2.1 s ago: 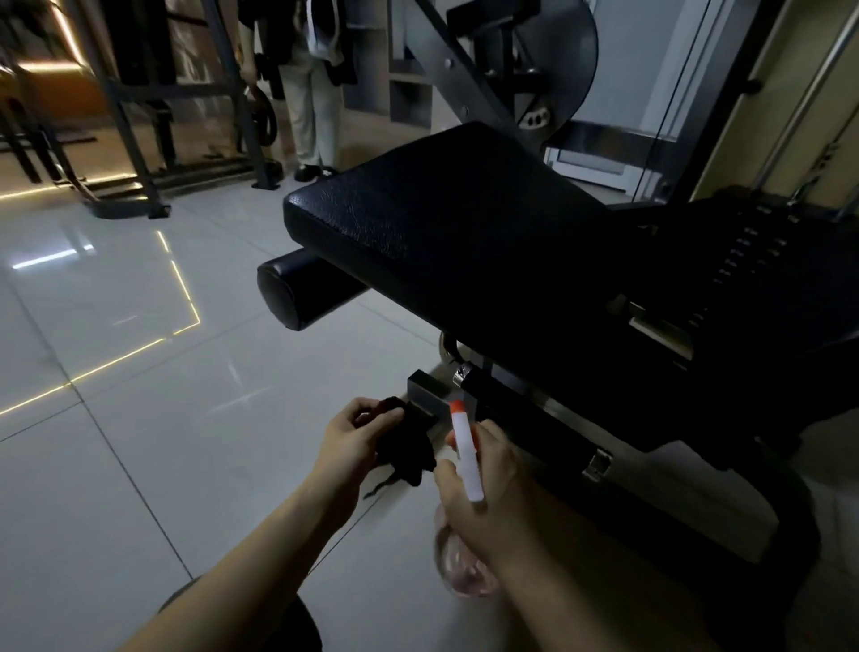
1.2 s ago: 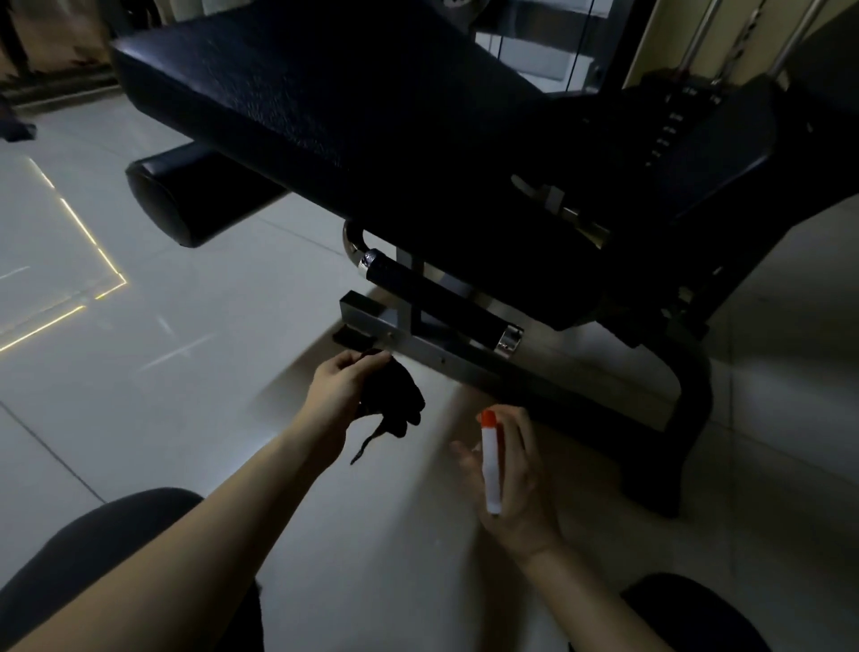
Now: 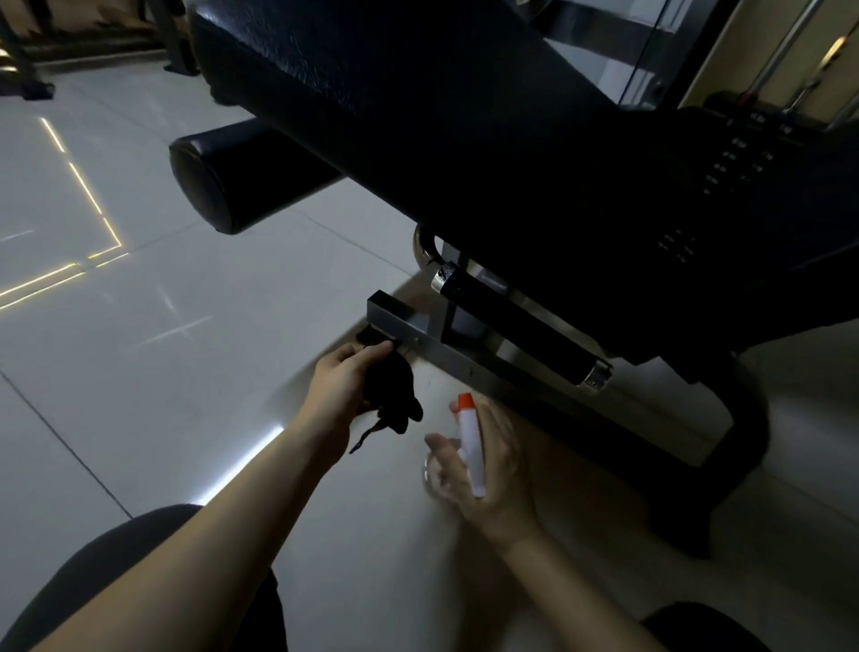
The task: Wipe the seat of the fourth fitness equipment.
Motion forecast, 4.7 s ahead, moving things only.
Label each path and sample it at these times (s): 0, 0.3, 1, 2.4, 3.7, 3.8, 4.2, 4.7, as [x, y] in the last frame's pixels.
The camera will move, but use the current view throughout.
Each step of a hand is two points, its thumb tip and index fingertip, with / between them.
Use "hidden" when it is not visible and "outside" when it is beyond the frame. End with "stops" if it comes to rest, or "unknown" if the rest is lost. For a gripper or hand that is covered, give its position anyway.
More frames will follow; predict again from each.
clear spray bottle with red nozzle: [459, 464] [506, 479] [529, 557] [506, 553] stops
dark cleaning cloth: [391, 389] [436, 411] [476, 474] [488, 497] [558, 429] [553, 430] [554, 390] [590, 419]
left hand: [392, 343]/[386, 360] [442, 373]/[440, 392] [492, 438]/[481, 445] [516, 446]/[505, 453] [512, 363]/[511, 373] [522, 374]/[519, 388] [525, 366]/[525, 322] [530, 353]/[531, 321]
right hand: [425, 435]/[449, 420] [505, 453]/[518, 431] [520, 519]/[538, 476] [536, 512]/[537, 491] [600, 335]/[582, 343] [594, 342]/[578, 346] [591, 353]/[600, 327] [596, 342]/[573, 358]

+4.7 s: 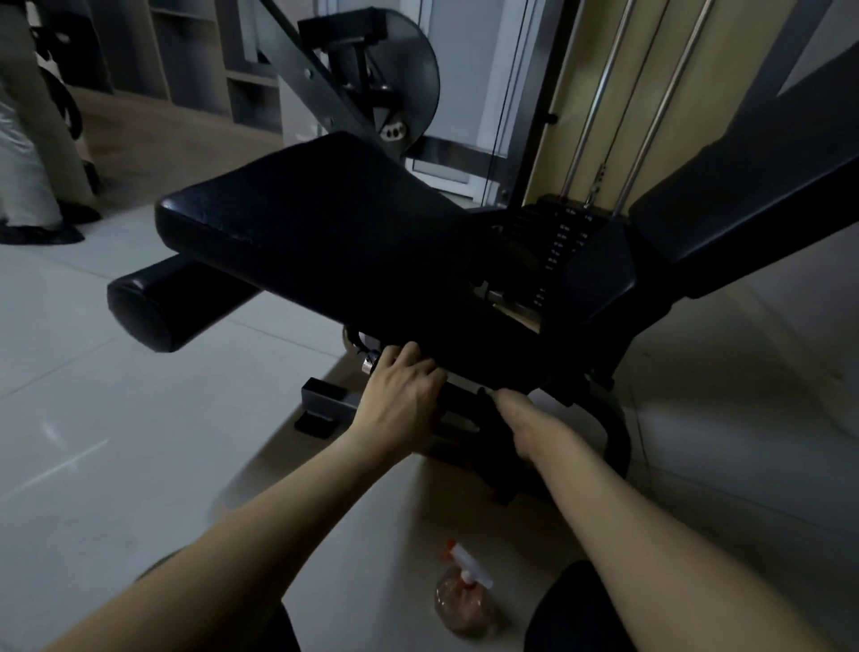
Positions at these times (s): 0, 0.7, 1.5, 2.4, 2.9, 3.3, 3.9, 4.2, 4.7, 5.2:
dark cleaning cloth: [494, 444] [457, 438] [454, 424] [479, 456] [459, 415] [465, 459] [471, 460] [459, 427] [456, 423] [462, 459]

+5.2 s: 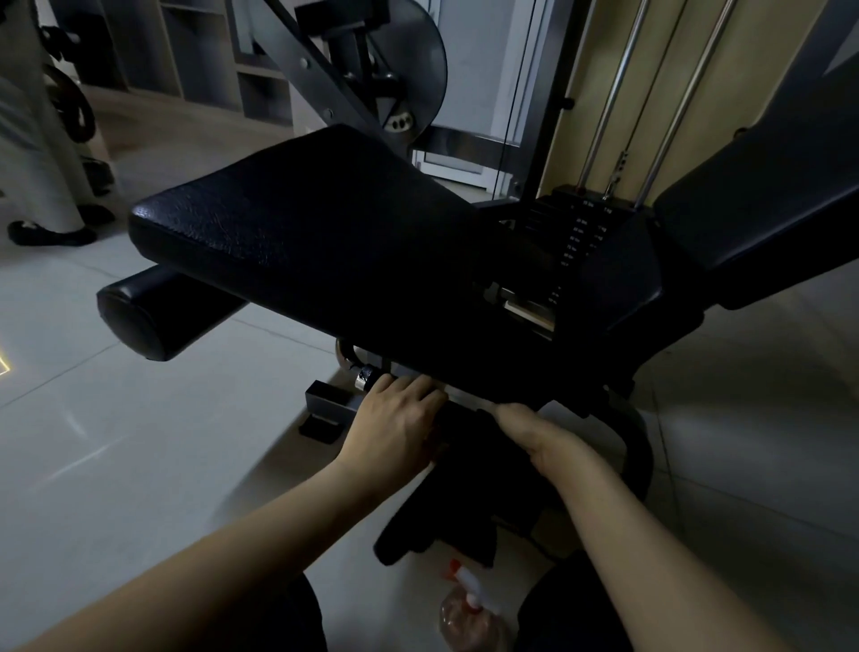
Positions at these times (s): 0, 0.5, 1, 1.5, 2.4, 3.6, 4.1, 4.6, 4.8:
dark cleaning cloth: [463, 487] [469, 418] [424, 445] [423, 410] [427, 422] [418, 416] [407, 409] [425, 440] [456, 442]
left hand: [446, 426]/[446, 398] [436, 433]/[439, 395] [388, 417]/[382, 437] [426, 455]/[422, 424] [402, 400]/[420, 410] [388, 370]/[386, 394] [388, 370]/[388, 395] [389, 370]/[390, 392] [391, 371]/[385, 398]
right hand: [478, 403]/[475, 415] [488, 357]/[476, 346] [411, 420]/[435, 398] [429, 421]/[437, 370] [425, 418]/[431, 383] [421, 430]/[438, 388] [435, 424]/[430, 394] [398, 445]/[416, 386] [423, 412]/[423, 404]

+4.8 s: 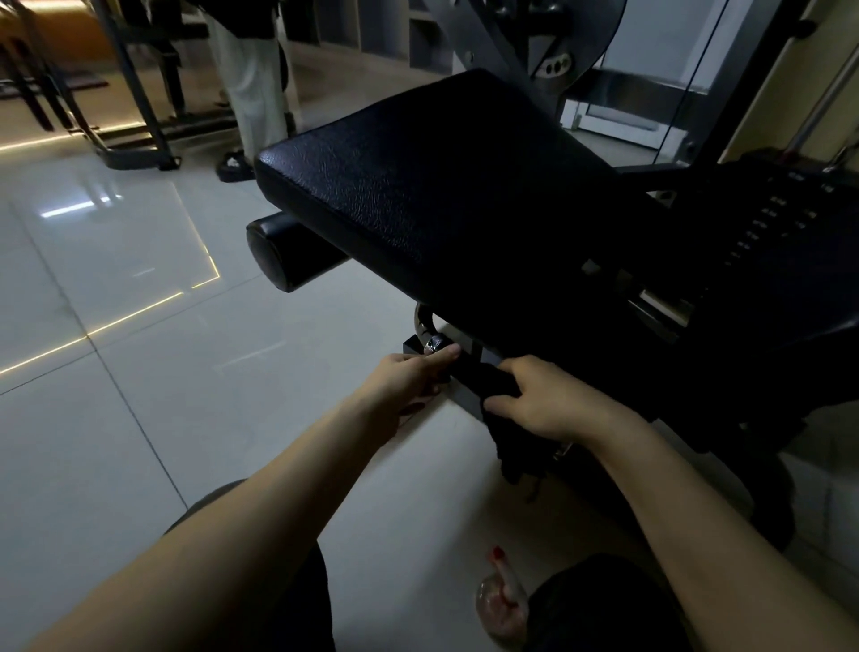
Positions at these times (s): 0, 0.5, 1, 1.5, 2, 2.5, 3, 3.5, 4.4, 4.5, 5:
dark cleaning cloth: [514, 437] [487, 418] [482, 463] [504, 455] [488, 417] [485, 429] [467, 429] [425, 369] [404, 352] [405, 348] [434, 332]
left hand: [460, 345]/[452, 371] [459, 345]/[454, 373] [457, 346]/[457, 369] [458, 345]/[460, 366] [458, 347]/[454, 372] [457, 350]/[457, 371] [437, 371]/[441, 401] [407, 392]/[416, 398] [435, 327]/[439, 350] [425, 317]/[443, 346] [411, 308]/[435, 315]
right hand: [484, 396]/[489, 387] [469, 378]/[501, 388] [469, 420]/[477, 402] [477, 412]/[497, 391] [494, 434]/[514, 384] [508, 365]/[528, 417] [497, 367]/[504, 371] [431, 356]/[446, 349] [493, 391]/[507, 379] [486, 389]/[506, 380] [478, 391]/[494, 385]

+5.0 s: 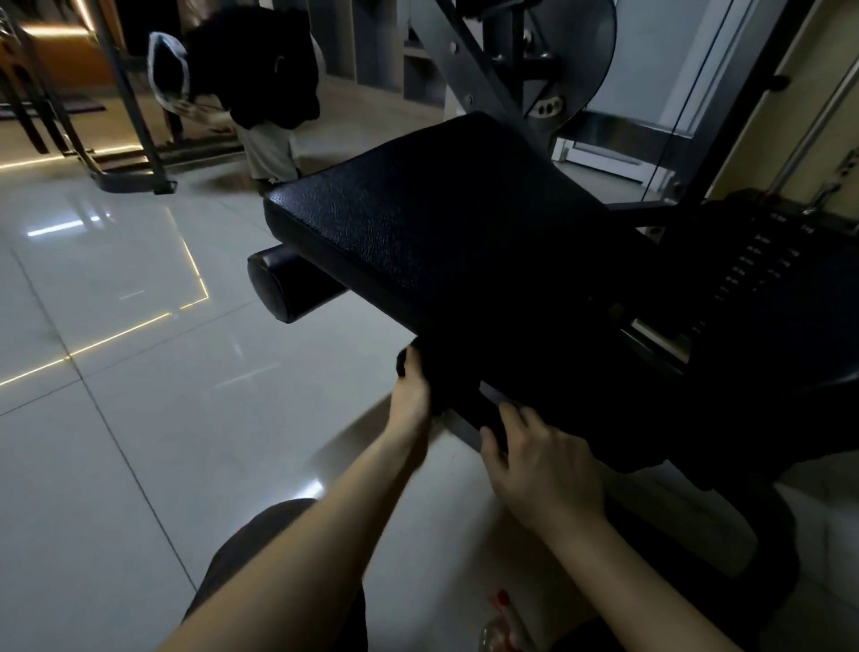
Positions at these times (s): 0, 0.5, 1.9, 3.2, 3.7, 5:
dark cleaning cloth: [440, 370] [442, 378] [441, 378] [452, 377] [425, 387] [457, 405]
left hand: [418, 346]/[440, 352] [418, 339]/[439, 351] [431, 341]/[450, 356] [417, 334]/[440, 345] [421, 358]/[439, 371] [461, 374]/[474, 375]
right hand: [487, 432]/[502, 424] [487, 429]/[504, 427] [488, 427]/[509, 427] [487, 428]/[507, 430] [489, 406]/[492, 385] [448, 435]/[474, 372]

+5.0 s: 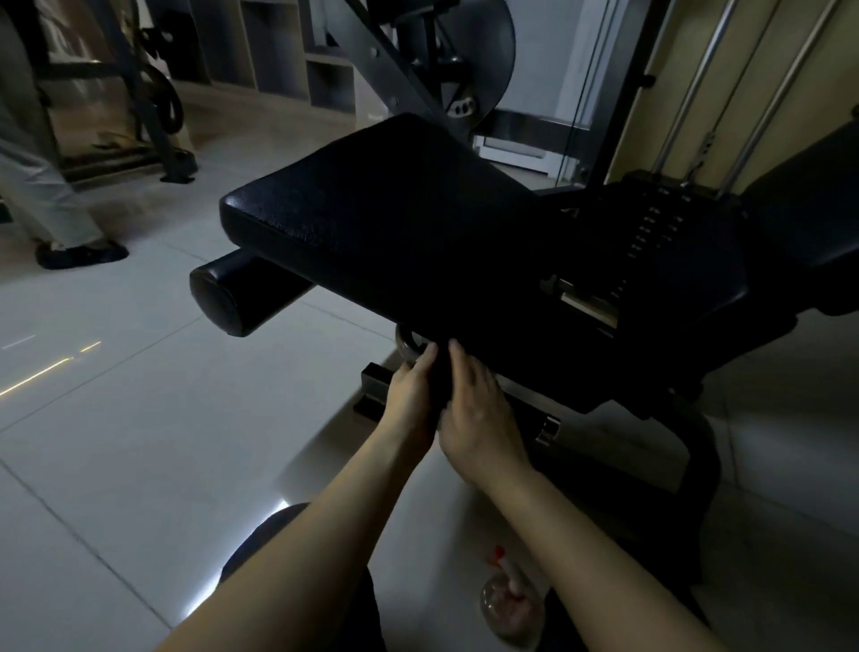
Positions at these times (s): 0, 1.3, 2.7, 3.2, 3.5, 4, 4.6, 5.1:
dark cleaning cloth: [440, 379] [505, 414] [528, 466] [488, 404] [536, 440] [459, 410] [542, 445] [538, 457]
left hand: [439, 351]/[449, 352] [488, 381]/[490, 389] [432, 348]/[438, 369] [431, 346]/[440, 372] [433, 347]/[440, 379] [432, 347]/[440, 380] [434, 346]/[439, 378] [432, 348]/[432, 384]
right hand: [438, 407]/[453, 345] [521, 423]/[516, 385] [561, 448]/[552, 419] [484, 387]/[497, 379] [584, 413]/[590, 433] [476, 398]/[487, 373] [559, 393]/[509, 406] [568, 406]/[532, 407]

